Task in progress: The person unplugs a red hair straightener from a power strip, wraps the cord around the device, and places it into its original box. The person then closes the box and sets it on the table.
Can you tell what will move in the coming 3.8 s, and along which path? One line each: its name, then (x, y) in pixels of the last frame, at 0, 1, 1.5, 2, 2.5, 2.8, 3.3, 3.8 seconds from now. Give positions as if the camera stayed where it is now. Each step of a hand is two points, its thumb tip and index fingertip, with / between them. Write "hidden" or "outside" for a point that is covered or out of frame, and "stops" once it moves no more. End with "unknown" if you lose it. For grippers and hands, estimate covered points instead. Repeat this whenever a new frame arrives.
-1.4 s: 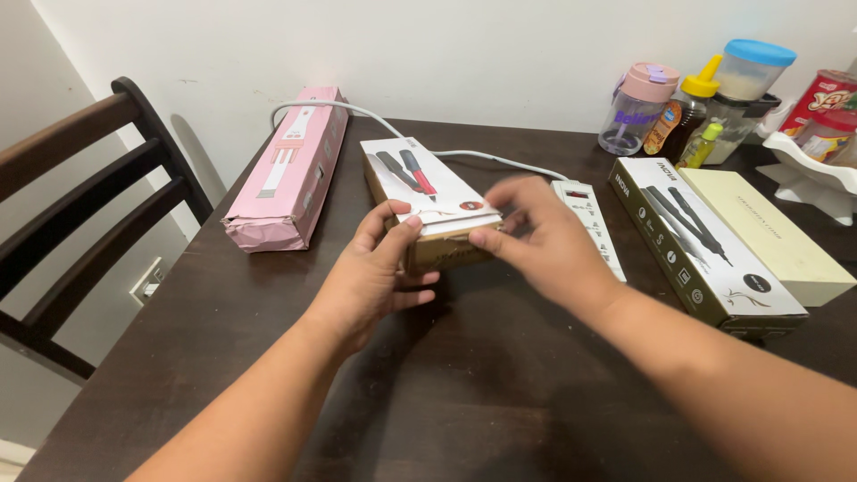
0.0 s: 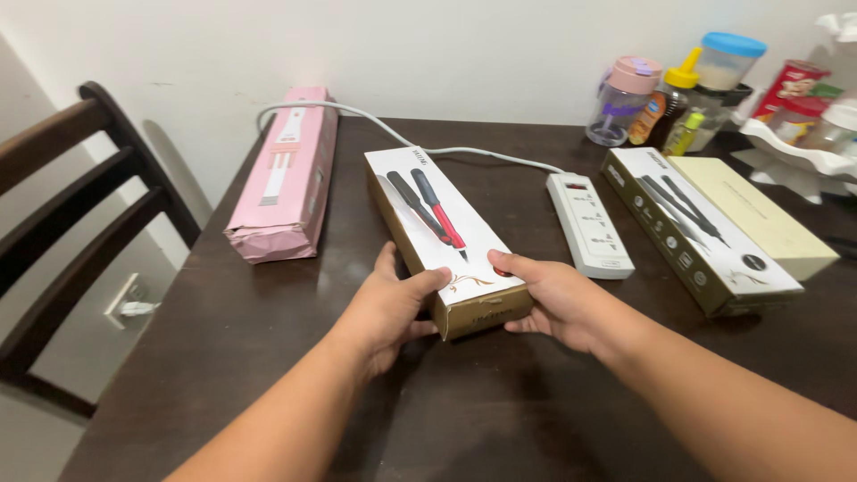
white box with red hair straightener picture: (442, 234) (638, 195) (665, 194) (629, 194) (613, 211) (609, 217) (631, 211) (645, 206)
white power strip: (589, 225) (585, 219) (583, 216) (555, 209) (525, 207) (530, 205) (536, 213) (536, 213)
left hand: (448, 267)/(397, 243) (586, 227)/(563, 203) (608, 271)/(549, 201) (559, 262)/(513, 207) (537, 258)/(490, 207) (550, 260)/(512, 213) (683, 298)/(622, 234) (694, 308)/(639, 228)
right hand: (494, 255)/(481, 280) (679, 204)/(653, 222) (704, 199)/(673, 202) (669, 203)/(648, 204) (648, 228)/(627, 228) (648, 250)/(637, 230) (703, 270)/(697, 226) (685, 256)/(684, 219)

